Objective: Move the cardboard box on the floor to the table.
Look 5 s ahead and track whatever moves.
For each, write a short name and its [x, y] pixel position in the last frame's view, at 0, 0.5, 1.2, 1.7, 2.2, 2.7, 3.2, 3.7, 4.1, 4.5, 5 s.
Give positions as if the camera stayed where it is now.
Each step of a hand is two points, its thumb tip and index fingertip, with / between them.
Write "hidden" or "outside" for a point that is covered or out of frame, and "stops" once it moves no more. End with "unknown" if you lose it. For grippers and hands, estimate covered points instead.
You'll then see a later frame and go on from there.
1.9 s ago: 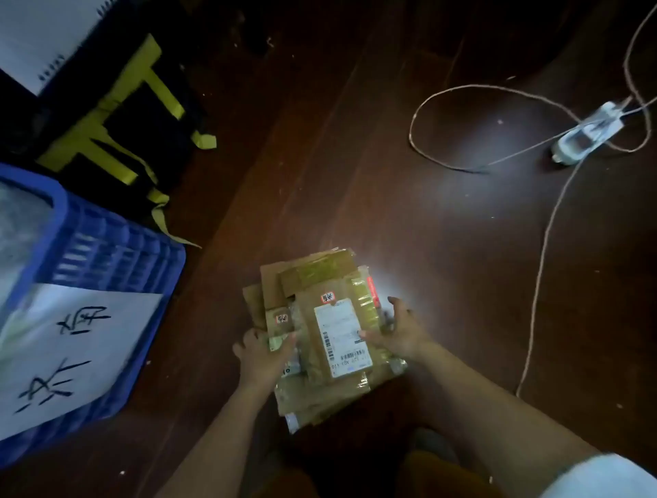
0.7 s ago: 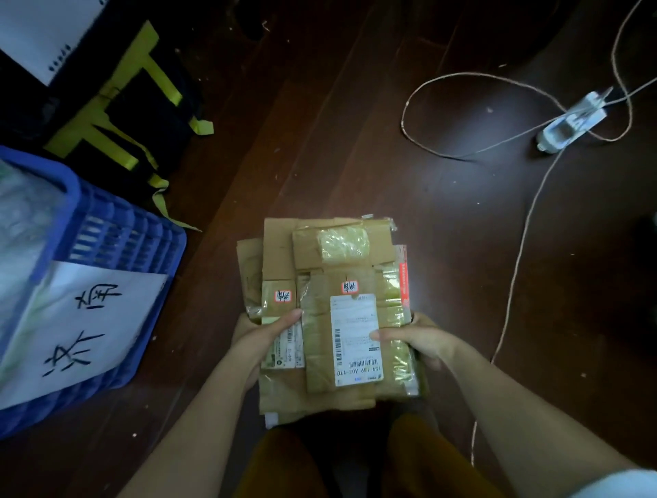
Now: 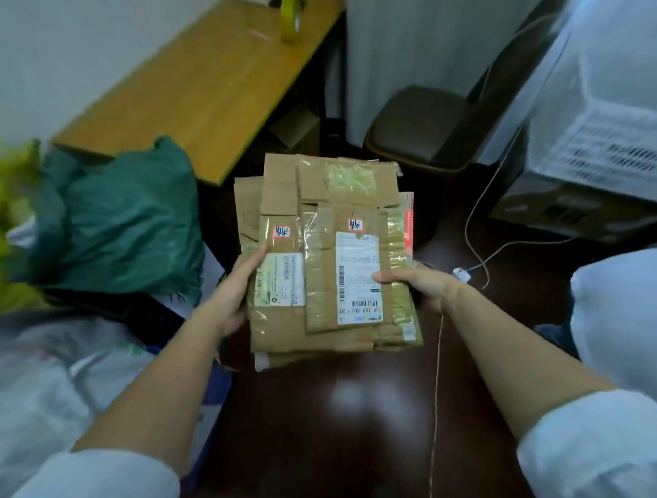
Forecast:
stack of flattened cardboard boxes: [323, 262] [327, 23] outside outside outside outside outside [211, 22] [205, 23] [194, 13] [201, 9]
small cardboard box with white label: [349, 244] outside outside outside outside outside outside [208, 21] [205, 30] [199, 17] [201, 11]
left hand: [269, 246]/[277, 254] [250, 5]/[281, 37] outside outside outside outside outside/[187, 12] [190, 29]/[179, 44] [198, 23]/[192, 51] [193, 26]/[169, 30] [199, 25]/[202, 30]
right hand: [371, 288]/[365, 274] [388, 41]/[377, 50] outside outside outside outside outside/[218, 4] [229, 17]/[216, 13] [219, 18]/[233, 24] [221, 13]/[217, 7] [226, 11]/[222, 5]

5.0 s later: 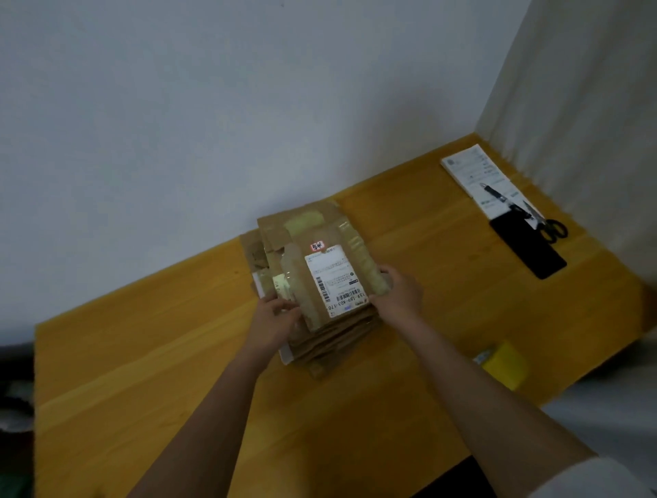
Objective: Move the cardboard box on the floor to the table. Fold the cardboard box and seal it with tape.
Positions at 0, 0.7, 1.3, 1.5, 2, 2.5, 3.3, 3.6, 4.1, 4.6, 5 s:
small cardboard box with white label: [326, 272] [361, 324] outside outside outside outside outside outside outside outside [374, 489]
left hand: [298, 308]/[300, 312] [292, 330]/[274, 312] [263, 364]/[260, 353] [271, 389]/[267, 377] [288, 414]/[260, 391] [288, 440]/[283, 425] [319, 458]/[309, 414] [301, 443]/[287, 388] [298, 445]/[302, 415] [321, 418]/[311, 425] [322, 418]/[311, 433]
right hand: [368, 295]/[375, 266] [389, 318]/[389, 299] [420, 394]/[410, 390] [421, 421]/[408, 406] [402, 415]/[406, 411] [418, 408]/[424, 403] [398, 450]/[397, 426] [397, 436]/[413, 369] [393, 430]/[391, 399] [396, 422]/[401, 400] [399, 405]/[397, 383]

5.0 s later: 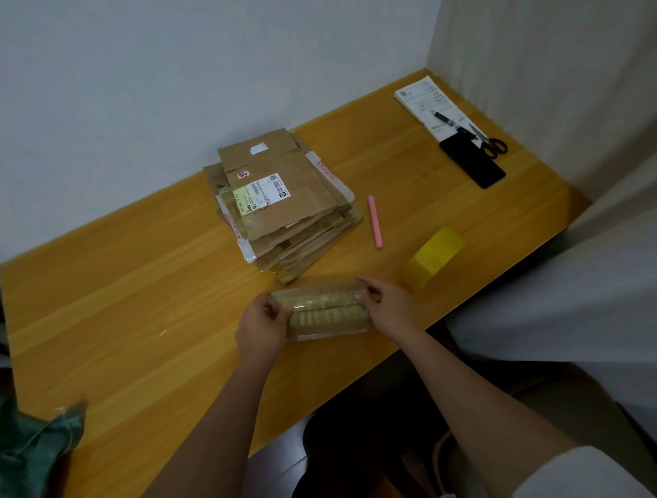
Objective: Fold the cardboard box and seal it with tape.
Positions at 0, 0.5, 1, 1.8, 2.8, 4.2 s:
roll of yellowish packing tape: [432, 258] [432, 258] [432, 258] [439, 252] [409, 227] [319, 272]
left hand: [287, 305]/[276, 315] [292, 299]/[277, 314] [289, 297]/[279, 300] [438, 282]/[421, 255] [390, 258]/[391, 228] [301, 283]/[292, 232]
right hand: [357, 290]/[355, 275] [350, 290]/[354, 273] [377, 276]/[375, 276] [464, 248]/[440, 254] [413, 265]/[410, 263] [371, 283]/[370, 282]

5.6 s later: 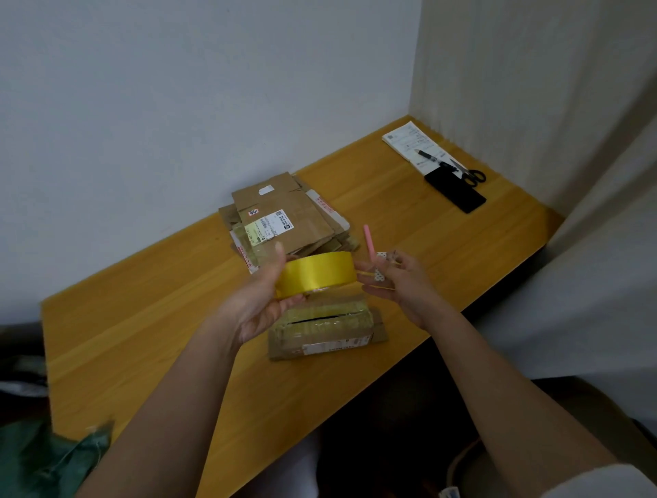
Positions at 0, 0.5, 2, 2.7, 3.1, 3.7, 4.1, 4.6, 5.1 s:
roll of yellowish packing tape: [314, 275] [319, 287] [319, 311] [317, 310] [315, 306] [309, 310] [313, 309] stops
left hand: [292, 251]/[303, 263] [315, 298]/[312, 260] [331, 314]/[338, 277] [329, 316]/[335, 275] [332, 322]/[315, 271] [324, 315]/[312, 280] [326, 315]/[314, 281] stops
right hand: [375, 257]/[369, 262] [382, 276]/[379, 278] [387, 303]/[390, 309] [380, 302]/[373, 308] [373, 338]/[370, 312] [374, 320]/[381, 315] [400, 306]/[393, 298] [373, 324]/[369, 319] [357, 335]/[363, 305]

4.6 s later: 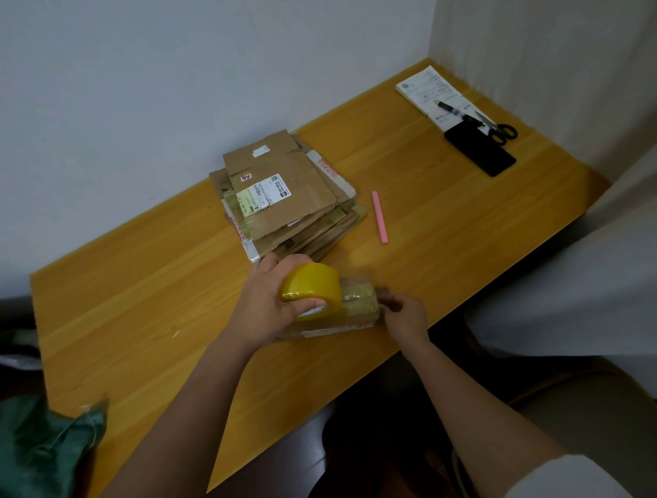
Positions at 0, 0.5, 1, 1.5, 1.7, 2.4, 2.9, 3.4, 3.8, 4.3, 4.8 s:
small cardboard box with white label: [339, 310] [338, 312] [326, 313] [321, 310] [320, 312] [320, 310] [319, 307] [318, 308] [318, 307] stops
roll of yellowish packing tape: [310, 291] [312, 291] [306, 290] [287, 295] [286, 297] [271, 306] [244, 313] [232, 325] [233, 334] [239, 341] [238, 345]
left hand: [326, 300]/[313, 259] [327, 303]/[316, 258] [302, 310]/[288, 271] [283, 313]/[275, 280] [283, 311]/[272, 275] [273, 311]/[271, 261] [246, 321]/[241, 273] [237, 331]/[233, 283] [236, 345]/[226, 297] [242, 353]/[227, 308] [251, 325]/[249, 314]
right hand: [380, 303]/[375, 298] [362, 319]/[369, 284] [368, 306]/[367, 270] [370, 301]/[369, 271] [369, 302]/[369, 267] [362, 317]/[354, 272] [346, 324]/[345, 275] [331, 340]/[328, 281] [292, 344]/[305, 288] [279, 340]/[304, 285] [272, 336]/[306, 286]

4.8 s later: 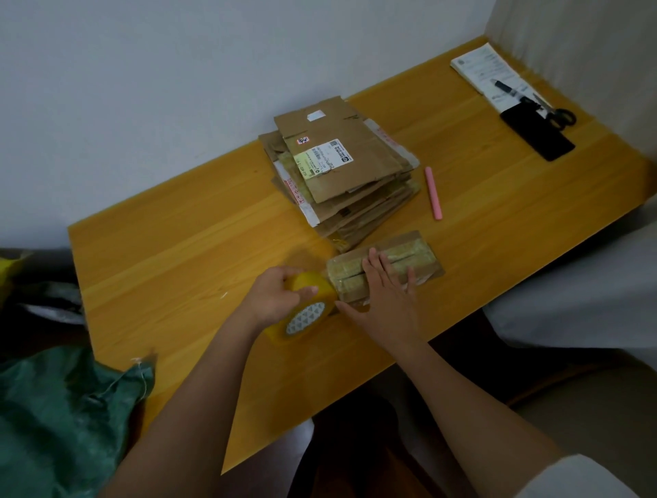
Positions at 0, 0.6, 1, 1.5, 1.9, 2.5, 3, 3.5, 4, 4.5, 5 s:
small cardboard box with white label: [382, 270] [387, 266] [387, 266] [387, 264] [390, 262] [386, 257] stops
roll of yellowish packing tape: [301, 306] [289, 308] [282, 312] [292, 314] [306, 313] [319, 311] [318, 312] [316, 320] [319, 345] [320, 356] [318, 357]
pink utility knife: [433, 193] [433, 193] [433, 193] [433, 193] [433, 193] [433, 193] [448, 188] [408, 207] [365, 269] [362, 267] [388, 310]
left hand: [317, 287]/[310, 277] [314, 295]/[306, 276] [315, 293]/[313, 280] [323, 279]/[322, 284] [331, 280]/[330, 283] [340, 275]/[337, 276] [334, 277]/[333, 277] [332, 278]/[331, 278] [342, 300]/[334, 299] [335, 304]/[327, 307] [333, 306]/[326, 309]
right hand: [338, 299]/[367, 253] [349, 284]/[372, 248] [345, 271]/[378, 241] [336, 275]/[379, 241] [348, 281]/[376, 239] [447, 198]/[449, 199] [448, 204]/[452, 204] [413, 224]/[401, 229] [373, 286]/[363, 291] [369, 280]/[367, 290] [396, 317]/[383, 303]

